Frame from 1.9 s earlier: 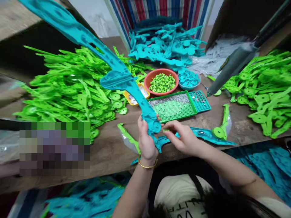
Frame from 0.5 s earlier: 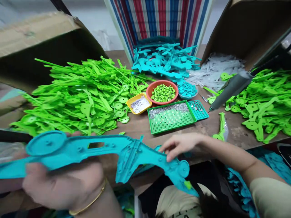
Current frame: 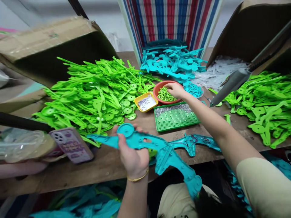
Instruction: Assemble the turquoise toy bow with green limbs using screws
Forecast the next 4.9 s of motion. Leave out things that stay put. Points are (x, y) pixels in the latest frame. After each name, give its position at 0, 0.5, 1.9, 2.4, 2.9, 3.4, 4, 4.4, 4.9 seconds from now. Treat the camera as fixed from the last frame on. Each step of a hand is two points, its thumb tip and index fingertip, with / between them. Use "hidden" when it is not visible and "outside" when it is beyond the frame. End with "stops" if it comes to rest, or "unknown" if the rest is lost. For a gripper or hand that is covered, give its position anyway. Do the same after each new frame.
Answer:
turquoise bow cover shell: (165, 156) (175, 157) (189, 120) (200, 121) (194, 120) (194, 122) (185, 140) stops
green bow limb with clear blade: (143, 145) (143, 145) (143, 145) (138, 141) (137, 138) (137, 141) stops
small green peg: (199, 191) (208, 206) hidden hidden hidden hidden hidden hidden hidden
left hand: (117, 133)/(118, 125) (125, 133)/(138, 117) (131, 136)/(136, 137) (157, 150)/(153, 145) (152, 156)/(151, 148) (142, 159)/(135, 151) (146, 170)/(142, 166) (148, 174)/(143, 167) (141, 165)/(141, 169)
right hand: (167, 92)/(163, 90) (145, 128)/(144, 125) (207, 132)/(204, 116) (216, 135)/(215, 126) (211, 131)/(210, 122) (213, 133)/(209, 121) (207, 139)/(199, 125) stops

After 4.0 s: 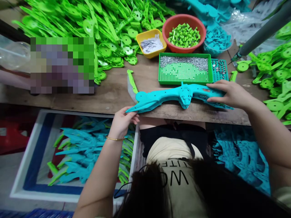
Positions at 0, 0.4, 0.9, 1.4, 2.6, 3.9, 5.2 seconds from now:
turquoise bow cover shell: (185, 95) (186, 96) (185, 95) (184, 96) (199, 89) (187, 100) (188, 100)
green bow limb with clear blade: (132, 86) (132, 86) (132, 86) (132, 86) (163, 75) (139, 80) (137, 77)
green bow limb with clear blade: (233, 77) (233, 77) (233, 77) (233, 77) (236, 81) (232, 78) (229, 73)
left hand: (139, 112)/(136, 110) (140, 115)/(137, 111) (135, 108)/(135, 111) (128, 98)/(125, 98) (224, 100)/(207, 99) (187, 116)/(186, 90) (184, 113)/(188, 95)
right hand: (208, 99)/(205, 85) (208, 100)/(205, 86) (208, 99)/(203, 88) (204, 102)/(201, 89) (238, 109)/(233, 111) (198, 92)/(194, 94) (198, 93)/(197, 95)

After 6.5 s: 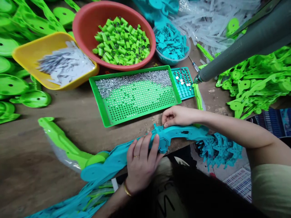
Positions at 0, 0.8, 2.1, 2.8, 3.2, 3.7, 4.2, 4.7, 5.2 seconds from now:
green bow limb with clear blade: (64, 144) (62, 142) (61, 140) (56, 141) (53, 140) (53, 141) (54, 141) (60, 139) (61, 137)
left hand: (163, 150)/(157, 136) (164, 150)/(156, 134) (164, 150)/(157, 136) (164, 150)/(158, 136) (158, 149)/(158, 137) (160, 152)/(158, 138) (161, 151)/(157, 136) (160, 149)/(157, 136) (154, 151)/(159, 136)

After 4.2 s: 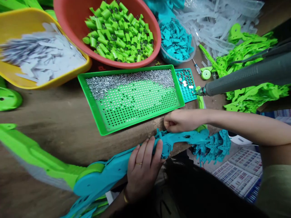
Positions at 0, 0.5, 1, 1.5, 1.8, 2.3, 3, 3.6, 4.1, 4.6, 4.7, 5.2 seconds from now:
green bow limb with clear blade: (33, 157) (41, 154) (43, 152) (42, 153) (37, 154) (43, 154) (45, 151) (48, 152) (54, 153) (58, 164) (65, 166) (91, 168)
green bow limb with clear blade: (201, 101) (201, 101) (202, 104) (202, 104) (205, 105) (204, 107) (204, 106) (205, 109) (205, 116) (206, 118) (207, 118) (206, 114)
left hand: (164, 158)/(161, 142) (163, 156)/(160, 141) (158, 158)/(162, 142) (161, 161)/(162, 145) (166, 163)/(165, 146) (165, 159)/(166, 145) (165, 159)/(164, 142) (163, 157)/(163, 140) (161, 156)/(162, 138) (176, 155)/(166, 134) (184, 139)/(172, 134) (187, 128)/(180, 125)
right hand: (172, 130)/(171, 132) (169, 131)/(169, 134) (170, 131)/(171, 135) (174, 135)/(169, 137) (174, 138)/(170, 138) (172, 137)/(172, 139) (171, 135)/(172, 137) (176, 136)/(177, 132) (181, 144)/(179, 130) (179, 143)/(180, 127) (178, 142)/(181, 126) (182, 138)/(185, 127)

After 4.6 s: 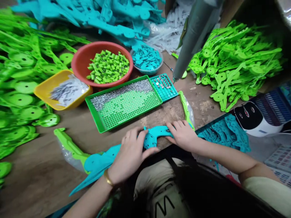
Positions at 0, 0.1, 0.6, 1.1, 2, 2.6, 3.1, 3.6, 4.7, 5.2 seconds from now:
turquoise bow cover shell: (150, 137) (152, 138) (153, 135) (149, 129) (150, 130) (167, 138) (165, 134) (153, 135) (161, 139) (162, 126)
green bow limb with clear blade: (70, 149) (73, 149) (84, 147) (78, 149) (92, 145) (152, 134) (149, 127) (126, 132) (105, 151) (89, 149)
green bow limb with clear blade: (186, 110) (188, 109) (187, 106) (183, 99) (187, 102) (186, 102) (176, 111) (180, 103) (200, 102) (206, 87)
left hand: (159, 145)/(151, 129) (164, 131)/(157, 130) (166, 121)/(164, 120) (140, 139)/(135, 128) (177, 117)/(165, 118) (188, 128)/(170, 132) (188, 129)/(171, 133) (181, 126)/(172, 112) (168, 121)/(160, 125) (140, 133)/(135, 139)
right hand: (167, 137)/(167, 123) (167, 136)/(167, 122) (169, 132)/(171, 122) (165, 126)/(168, 116) (195, 123)/(193, 124) (204, 124)/(200, 128) (200, 150)/(194, 140) (196, 135)/(191, 128) (196, 129)/(188, 130) (201, 109)/(193, 113)

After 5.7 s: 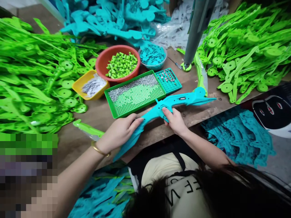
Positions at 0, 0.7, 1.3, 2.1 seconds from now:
turquoise bow cover shell: (164, 110) (177, 103) (191, 95) (173, 104)
green bow limb with clear blade: (89, 130) (102, 133) (113, 130) (132, 115)
green bow limb with clear blade: (201, 73) (202, 64) (208, 48) (174, 78)
left hand: (144, 119)/(139, 124) (154, 117)/(151, 125) (164, 122)/(156, 121) (162, 157)/(160, 145)
right hand: (162, 107)/(165, 118) (144, 143)/(151, 147) (153, 150)/(154, 148) (154, 157)/(155, 156)

